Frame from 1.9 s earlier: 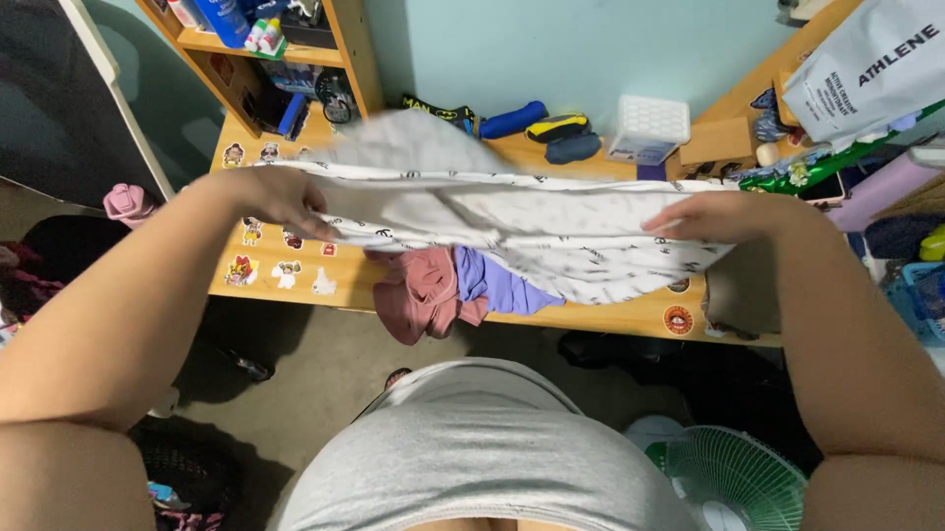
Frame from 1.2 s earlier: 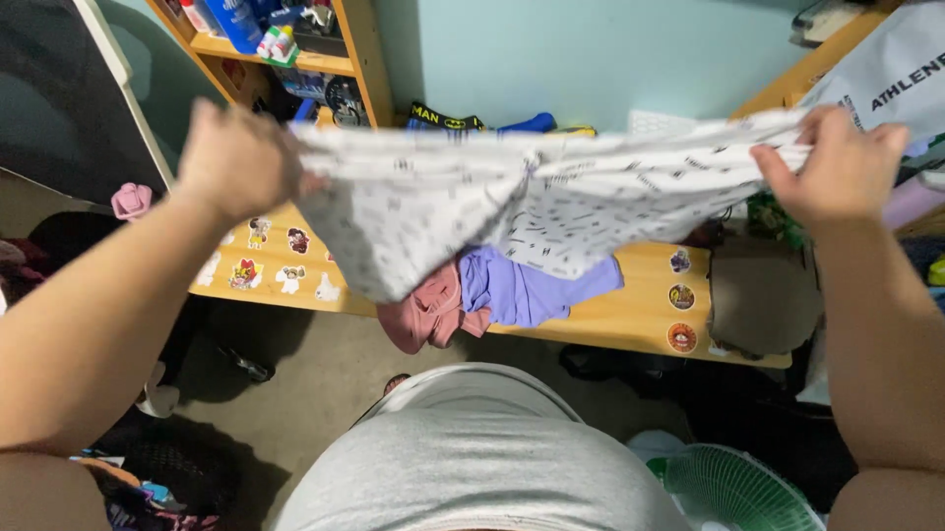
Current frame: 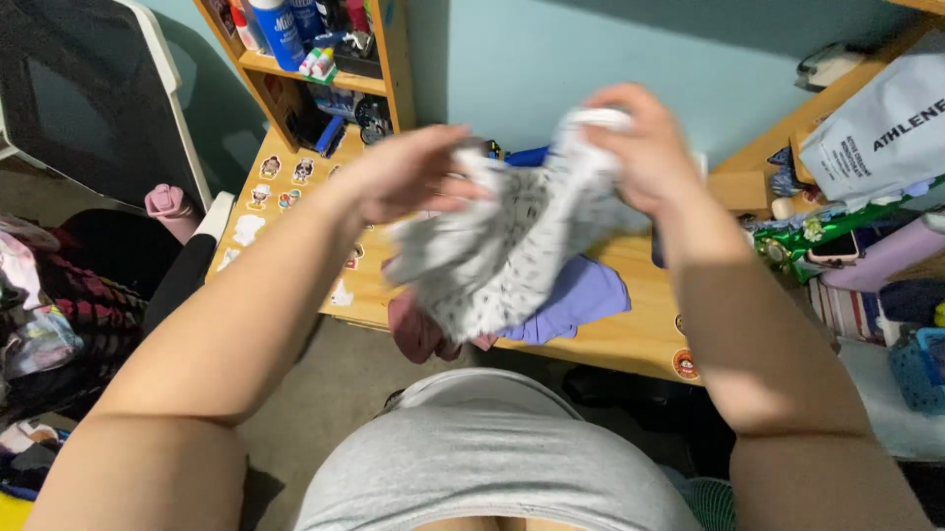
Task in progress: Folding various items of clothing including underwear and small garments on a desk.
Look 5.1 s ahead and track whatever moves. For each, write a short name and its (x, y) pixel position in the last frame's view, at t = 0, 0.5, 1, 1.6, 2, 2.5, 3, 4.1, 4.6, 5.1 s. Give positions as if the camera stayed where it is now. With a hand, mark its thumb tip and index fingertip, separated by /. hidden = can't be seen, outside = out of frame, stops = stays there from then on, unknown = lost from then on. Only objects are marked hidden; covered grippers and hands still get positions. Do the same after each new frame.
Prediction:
white shorts with black logo print: (509, 243) (539, 225) (566, 189) (500, 226) (479, 250) (468, 239) (312, 235) (228, 217) (273, 228) (273, 228)
pink monogram-print shorts: (471, 196) (471, 196) (471, 196) (471, 196) (471, 196) (471, 196) (471, 196) (450, 227) (492, 165) (487, 258)
left hand: (465, 127)/(485, 150) (527, 116)/(549, 149) (457, 163)/(448, 113) (404, 302)/(408, 281) (416, 243)/(401, 225) (426, 238)/(399, 230) (276, 265)/(257, 259) (288, 294)/(257, 259) (431, 207)/(422, 172) (414, 236)/(406, 225)
right hand: (584, 132)/(587, 104) (561, 151)/(530, 118) (720, 139)/(717, 103) (607, 331)/(596, 313) (555, 254)/(552, 245) (522, 269)/(526, 273) (361, 205)/(355, 177) (471, 255)/(483, 247) (567, 114)/(562, 115) (574, 266)/(591, 256)

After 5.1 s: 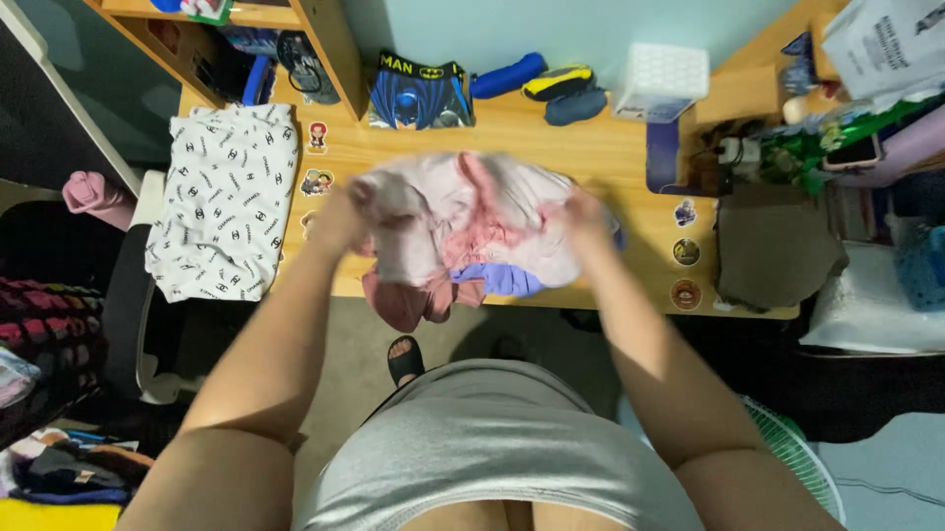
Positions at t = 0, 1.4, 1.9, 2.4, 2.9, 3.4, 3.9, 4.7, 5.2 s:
pink monogram-print shorts: (465, 218) (485, 216) (482, 224) (549, 169) (489, 87) (491, 235) (479, 272) (447, 272) (410, 128)
left hand: (381, 207)/(370, 194) (463, 225)/(455, 171) (467, 240)/(483, 207) (282, 218)/(256, 161) (202, 68)/outside (346, 244)/(333, 186) (464, 274)/(474, 251) (302, 291)/(297, 287) (61, 118)/(35, 83)
right hand: (559, 214)/(577, 199) (499, 174)/(475, 182) (618, 108)/(577, 123) (857, 51)/(792, 81) (705, 158)/(715, 52) (608, 246)/(616, 167) (539, 248)/(542, 236) (574, 201)/(575, 197) (794, 7)/(811, 1)

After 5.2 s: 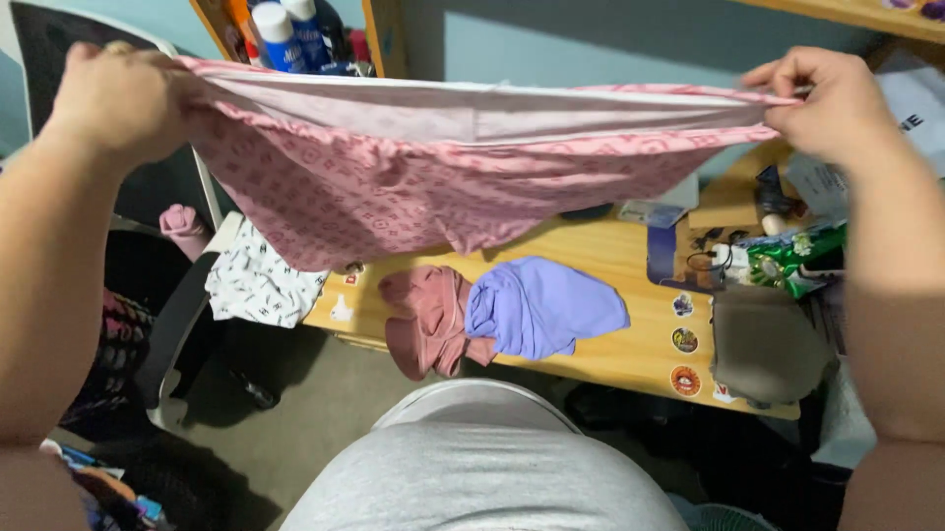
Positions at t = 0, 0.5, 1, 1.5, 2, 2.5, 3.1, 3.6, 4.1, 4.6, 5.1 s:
pink monogram-print shorts: (465, 162) (452, 176) (465, 234) (491, 270) (549, 216) (541, 148) (477, 304) (481, 299) (450, 252) (333, 245) (216, 236)
left hand: (210, 118)/(199, 92) (108, 68)/(79, 67) (185, 130)/(214, 140) (455, 94)/(521, 156) (439, 261)/(446, 202) (402, 99)/(404, 82) (410, 317)/(419, 291) (436, 313)/(438, 296) (442, 300)/(478, 315) (236, 238)/(252, 217) (93, 285)/(119, 268)
right hand: (769, 111)/(781, 108) (787, 146)/(772, 158) (734, 155)/(733, 149) (475, 186)/(491, 141) (673, 103)/(682, 93) (706, 170)/(713, 152) (548, 331)/(547, 320) (537, 310)/(576, 302) (467, 238)/(454, 235) (343, 289)/(333, 280) (268, 139)/(200, 139)

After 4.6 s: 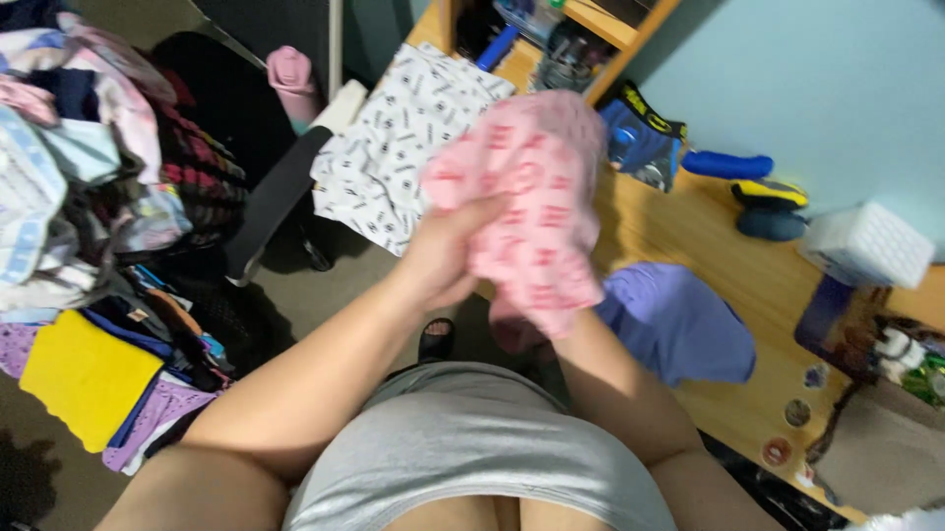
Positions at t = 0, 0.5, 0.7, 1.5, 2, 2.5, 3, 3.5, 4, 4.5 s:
pink monogram-print shorts: (524, 199) (385, 130) (393, 107) (425, 129) (461, 154) stops
lavender shorts: (672, 322) (672, 322) (672, 322) (672, 322) (663, 320) (631, 302) (697, 293) (619, 311) (545, 326) (663, 345)
plain dusty-rose shorts: (517, 324) (517, 324) (517, 324) (517, 324) (571, 272) (616, 356) stops
left hand: (498, 201)/(515, 176) (285, 170)/(307, 152) (327, 185)/(331, 178) (406, 238)/(384, 210) (585, 275)/(573, 257) (654, 339)/(654, 288) (704, 256)/(777, 237) (587, 320)/(594, 286) (603, 357)/(604, 326) (746, 407)/(749, 422)
right hand: (519, 253)/(505, 235) (531, 58)/(452, 27) (494, 61)/(439, 44) (590, 192)/(587, 203) (618, 294)/(633, 271) (686, 323)/(686, 304) (942, 398)/outside (735, 362)/(784, 369) (647, 353)/(612, 338) (921, 329)/(882, 320)

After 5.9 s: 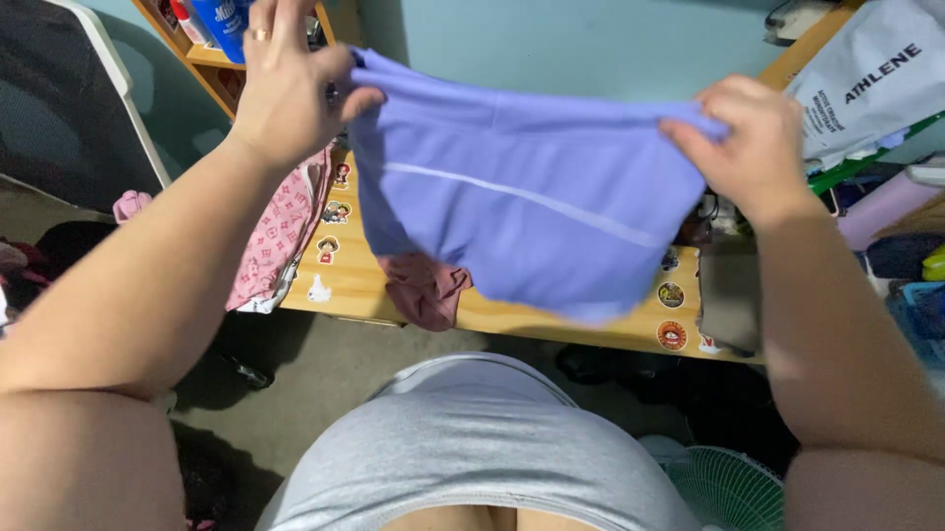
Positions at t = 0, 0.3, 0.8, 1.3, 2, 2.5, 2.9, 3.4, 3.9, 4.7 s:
lavender shorts: (524, 192) (514, 141) (513, 117) (499, 144) (380, 241) (303, 224) (348, 292) (357, 301) (193, 177) (252, 220)
plain dusty-rose shorts: (425, 289) (425, 289) (425, 289) (425, 289) (425, 289) (425, 289) (425, 289) (425, 289) (425, 289) (373, 272)
left hand: (379, 90)/(346, 65) (412, 109)/(400, 81) (337, 13)/outside outside (336, 238)/(336, 220) (258, 288)/(267, 268) (320, 343)/(325, 329) (323, 318)/(330, 319) (201, 250)/(211, 245) (342, 286)/(344, 285)
right hand: (656, 140)/(695, 140) (673, 71)/(686, 67) (692, 28)/(709, 41) outside (430, 236)/(414, 201) (411, 279)/(397, 255) (394, 299)/(382, 284) (410, 288)/(428, 265) (236, 126)/(246, 78) (413, 288)/(425, 249)

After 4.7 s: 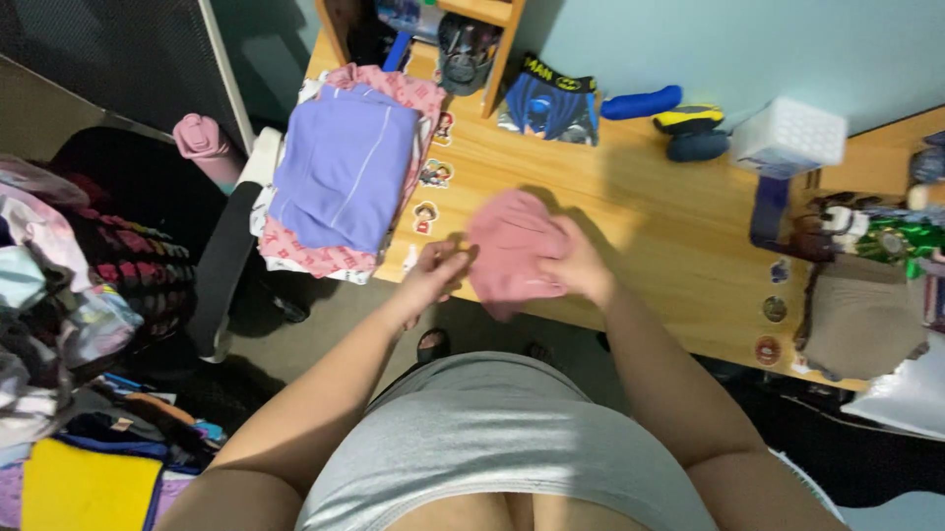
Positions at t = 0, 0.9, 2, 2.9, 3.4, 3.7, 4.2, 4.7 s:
plain dusty-rose shorts: (517, 251) (635, 255) (684, 251) (737, 215) (815, 205) (773, 198) (571, 285) (635, 239)
left hand: (465, 255)/(458, 250) (515, 227)/(502, 193) (556, 277)/(583, 255) (598, 241)/(572, 213) (488, 100)/(463, 50) (495, 103)/(515, 62) (509, 121)/(470, 112) (673, 153)/(634, 123)
right hand: (535, 264)/(547, 219) (736, 201)/(727, 184) (732, 256)/(701, 245) (895, 109)/(884, 147) outside (893, 147)/(929, 143) (879, 168)/(913, 189) (582, 235)/(578, 218)

